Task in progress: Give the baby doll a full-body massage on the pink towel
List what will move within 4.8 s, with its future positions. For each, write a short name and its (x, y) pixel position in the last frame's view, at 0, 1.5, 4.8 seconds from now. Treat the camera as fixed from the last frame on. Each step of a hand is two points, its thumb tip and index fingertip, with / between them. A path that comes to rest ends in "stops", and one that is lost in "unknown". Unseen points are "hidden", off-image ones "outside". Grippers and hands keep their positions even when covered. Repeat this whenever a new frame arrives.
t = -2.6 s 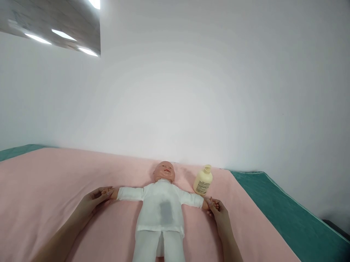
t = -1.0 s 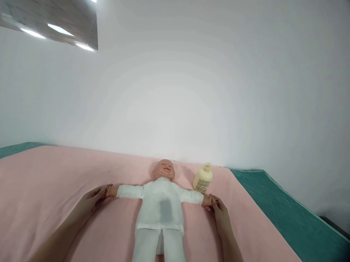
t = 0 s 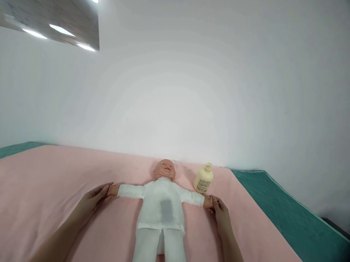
baby doll in white outfit: (162, 210) (162, 211) (165, 223)
left hand: (110, 184)/(114, 183) (114, 189)/(114, 184) outside/(140, 249)
right hand: (212, 195)/(209, 196) (209, 197)/(209, 195) (189, 210)/(187, 197)

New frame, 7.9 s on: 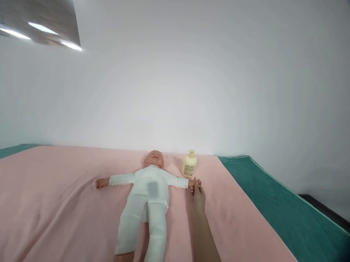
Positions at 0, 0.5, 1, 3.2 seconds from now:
right hand: (195, 179)/(193, 183) (195, 178)/(193, 183) (173, 187)/(173, 179) (157, 195)/(153, 186)

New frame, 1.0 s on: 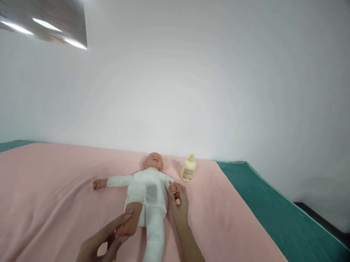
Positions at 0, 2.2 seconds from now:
left hand: (128, 228)/(130, 211) (120, 217)/(124, 204)
right hand: (172, 191)/(173, 182) (157, 199)/(152, 190)

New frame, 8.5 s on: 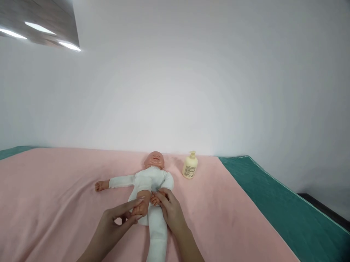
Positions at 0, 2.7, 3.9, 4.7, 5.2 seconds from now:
left hand: (139, 213)/(141, 199) (116, 172)/(114, 168) (106, 173)/(109, 171) (116, 172)/(111, 170) (146, 189)/(152, 186)

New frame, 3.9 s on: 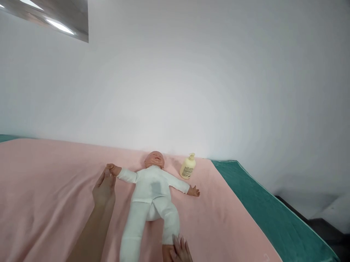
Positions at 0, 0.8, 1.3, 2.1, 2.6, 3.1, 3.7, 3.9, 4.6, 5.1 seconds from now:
left hand: (110, 170)/(111, 168) (121, 170)/(115, 167) (151, 188)/(156, 185) (104, 173)/(107, 174) (111, 172)/(111, 169) (140, 178)/(140, 171) (139, 179)/(138, 171) (116, 170)/(114, 168) (103, 176)/(104, 178) (141, 182)/(140, 174)
right hand: (155, 219)/(159, 197) (151, 160)/(149, 156) (172, 204)/(174, 189) (147, 155)/(147, 152) (157, 210)/(159, 194) (168, 218)/(172, 198) (166, 215)/(168, 197) (157, 185)/(158, 176) (145, 154)/(147, 147) (165, 213)/(166, 198)

